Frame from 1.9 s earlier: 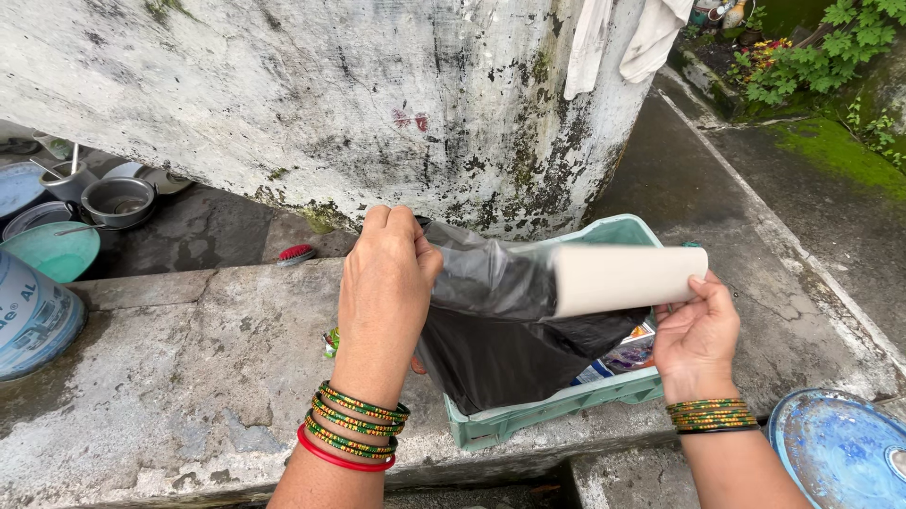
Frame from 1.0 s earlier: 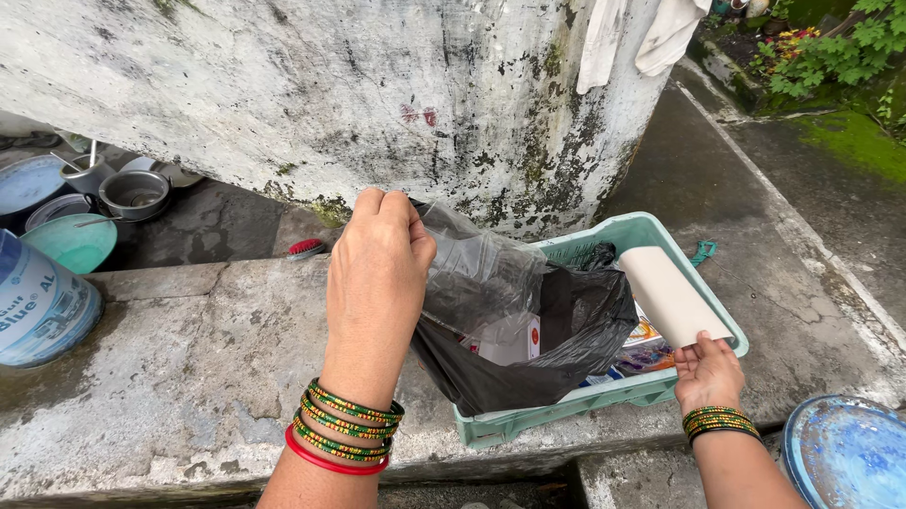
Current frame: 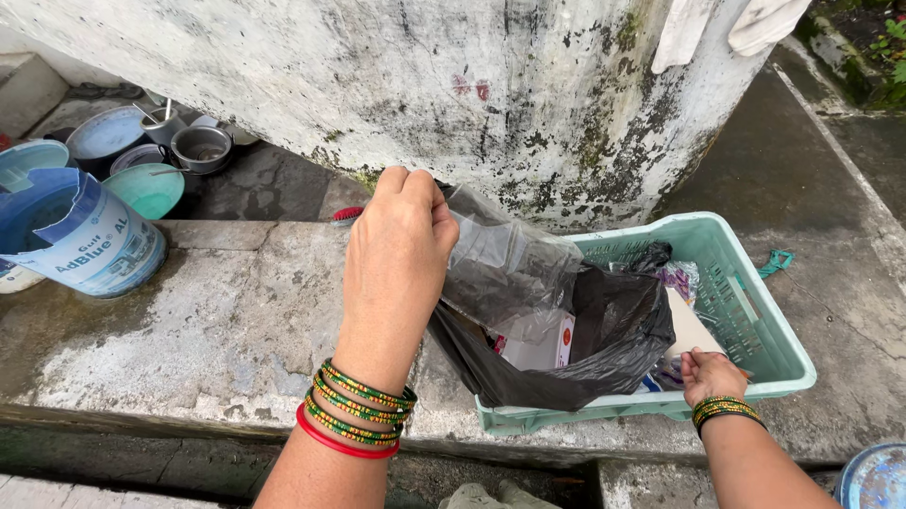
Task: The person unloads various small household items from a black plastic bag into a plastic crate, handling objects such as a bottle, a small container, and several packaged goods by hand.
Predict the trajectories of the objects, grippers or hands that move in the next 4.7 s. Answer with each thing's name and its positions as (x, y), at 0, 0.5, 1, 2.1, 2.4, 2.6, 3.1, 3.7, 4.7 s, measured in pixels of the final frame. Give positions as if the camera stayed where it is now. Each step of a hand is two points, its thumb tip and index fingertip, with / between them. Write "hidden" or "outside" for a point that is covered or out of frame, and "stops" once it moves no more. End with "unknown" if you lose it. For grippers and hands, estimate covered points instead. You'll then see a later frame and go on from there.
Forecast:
black plastic bag: (559, 353) (566, 356) (559, 357) (497, 359) (493, 356) (489, 354) (468, 361) (458, 367) (449, 370)
clear plastic sleeve: (507, 264) (513, 264) (510, 268) (475, 268) (475, 267) (473, 265) (475, 270) (473, 270) (470, 278)
left hand: (440, 210)/(429, 206) (448, 213)/(435, 208) (445, 213)/(432, 212) (422, 207)/(413, 206) (422, 209)/(412, 208) (423, 208)/(415, 207) (426, 210)/(418, 210) (424, 216)/(419, 216) (436, 216)/(432, 213)
right hand: (695, 347)/(698, 349) (697, 351)/(698, 349) (695, 303)/(697, 307) (689, 290)/(692, 287) (687, 283)/(688, 290) (689, 272)/(683, 281) (558, 275)/(556, 263) (493, 311)/(527, 242) (493, 301)/(511, 271)

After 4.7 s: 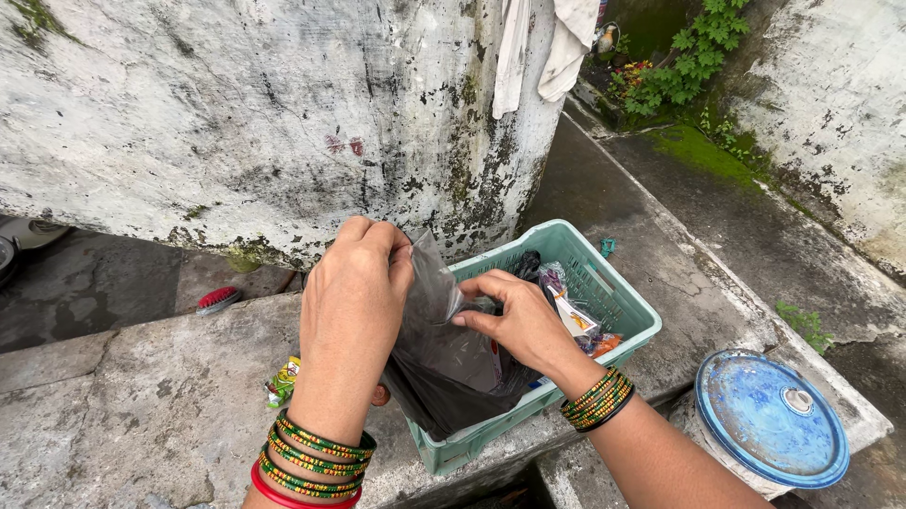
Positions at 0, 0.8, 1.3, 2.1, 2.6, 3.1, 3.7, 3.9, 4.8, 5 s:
black plastic bag: (453, 389) (455, 369) (469, 362) (486, 352) (498, 337) (509, 327) (524, 318) stops
clear plastic sleeve: (436, 304) (488, 252) (557, 222) (695, 196) (632, 275) (613, 290) (617, 303) (618, 300) (595, 306) (595, 306)
left hand: (403, 251)/(396, 250) (420, 230)/(393, 245) (416, 237)/(400, 241) (401, 244)/(395, 203) (413, 239)/(406, 194) (424, 239)/(415, 192) (436, 240)/(426, 197) (436, 240)/(425, 200) (430, 249)/(421, 204) (427, 253)/(421, 206)
right hand: (455, 322)/(461, 292) (519, 267)/(514, 264) (555, 247)/(553, 242) (658, 230)/(661, 230) (619, 310)/(618, 310) (601, 327)/(600, 323) (581, 332)/(579, 332) (571, 329)/(568, 331) (591, 318)/(585, 312) (592, 310)/(586, 303)

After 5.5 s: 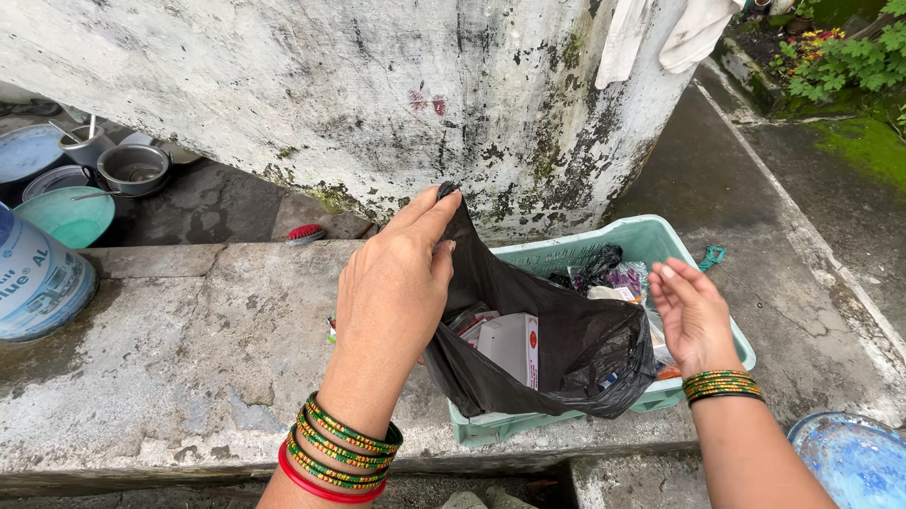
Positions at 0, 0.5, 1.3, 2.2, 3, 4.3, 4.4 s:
black plastic bag: (535, 332) (494, 357) (470, 336) (487, 340) (485, 349) (478, 328) (478, 331)
left hand: (444, 248)/(452, 195) (426, 272)/(453, 210) (429, 289)/(454, 235) (440, 296)/(464, 241) (436, 274)/(459, 220) stops
right hand: (669, 274)/(669, 263) (497, 332)/(477, 321) (486, 343)/(473, 328) (488, 341)/(487, 320) (494, 331)/(484, 314) (490, 326)/(491, 320) (490, 325)/(487, 322)

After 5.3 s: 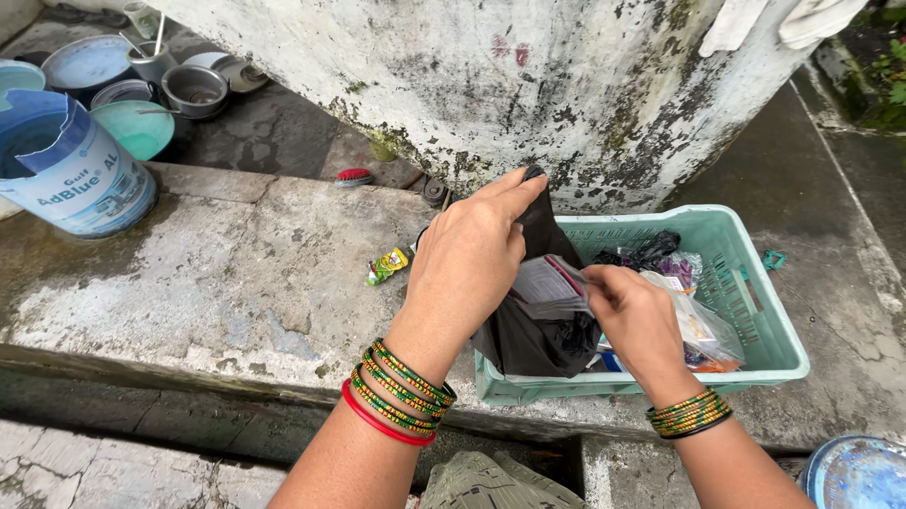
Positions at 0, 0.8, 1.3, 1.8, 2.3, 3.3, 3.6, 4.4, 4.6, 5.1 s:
black plastic bag: (535, 311) (532, 329) (533, 330) (551, 316) (556, 310) (569, 301) stops
zip pouch with red-edged card and tag: (549, 286) (581, 284) (638, 285) (743, 272) (747, 332) (716, 326) (703, 331) (686, 329) stops
left hand: (510, 229)/(536, 179) (518, 239)/(552, 190) (518, 241)/(548, 190) (525, 243)/(554, 193) (531, 240)/(557, 187) (533, 236)/(560, 184) (532, 235)/(559, 183) (531, 238)/(559, 186) (527, 239)/(556, 184) (513, 242)/(558, 170)
right hand: (589, 287)/(587, 273) (611, 289)/(613, 284) (658, 296)/(657, 277) (751, 304)/(765, 287) (753, 361)/(757, 348) (712, 340)/(709, 334) (706, 347)/(735, 361) (694, 351)/(691, 351) (694, 349)/(693, 349) (689, 341)/(690, 336)

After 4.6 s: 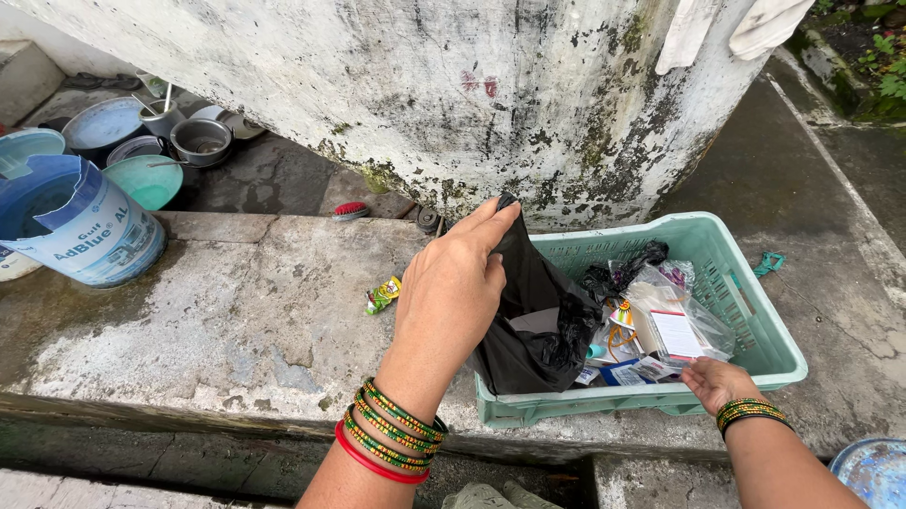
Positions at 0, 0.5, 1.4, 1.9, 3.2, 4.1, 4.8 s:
black plastic bag: (534, 317) (528, 317) (518, 318) (506, 319) (512, 340) (515, 342) (520, 339)
left hand: (489, 261)/(512, 207) (474, 265)/(510, 195) (472, 266)/(503, 195) (472, 269)/(502, 199) (467, 289)/(504, 224) (467, 296)/(502, 229) (474, 296)/(509, 235)
right hand: (695, 359)/(695, 358) (688, 351)/(690, 346) (658, 295)/(648, 290) (512, 330)/(507, 317) (546, 406)/(534, 402) (567, 390)/(563, 392) (546, 381)/(536, 370)

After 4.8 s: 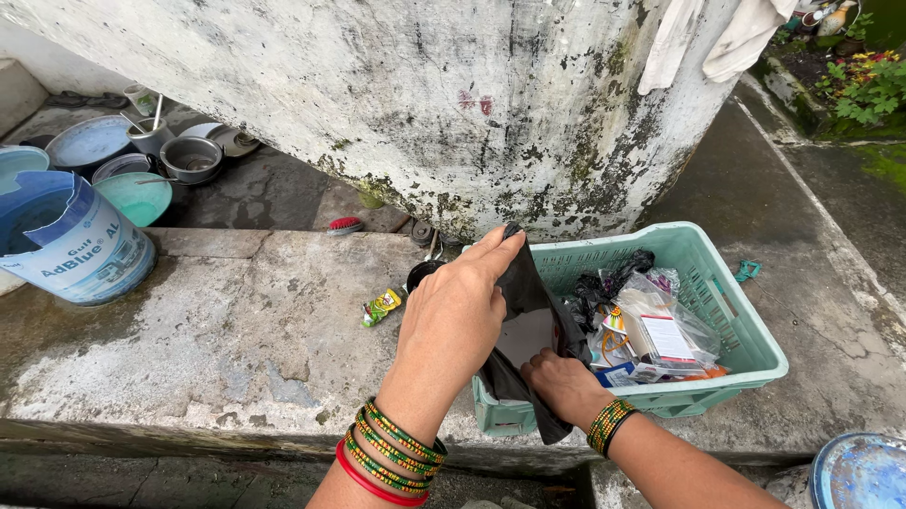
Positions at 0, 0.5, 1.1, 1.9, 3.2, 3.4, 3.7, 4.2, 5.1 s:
small crumpled wrapper scrap: hidden hidden hidden (512, 365) (684, 321) (674, 331) (665, 342) (639, 334) (625, 334)
left hand: (486, 293)/(517, 235) (482, 298)/(512, 242) (481, 300)/(509, 241) (486, 299)/(512, 240) (491, 278)/(516, 218) (490, 277)/(516, 217) stops
right hand: (545, 383)/(535, 373) (548, 383)/(543, 378) (536, 393)/(528, 393) (522, 369)/(512, 363) (706, 334)/(702, 325) (698, 345)/(698, 338) (680, 347)/(678, 341) (658, 341)/(652, 336) (647, 348)/(635, 326)

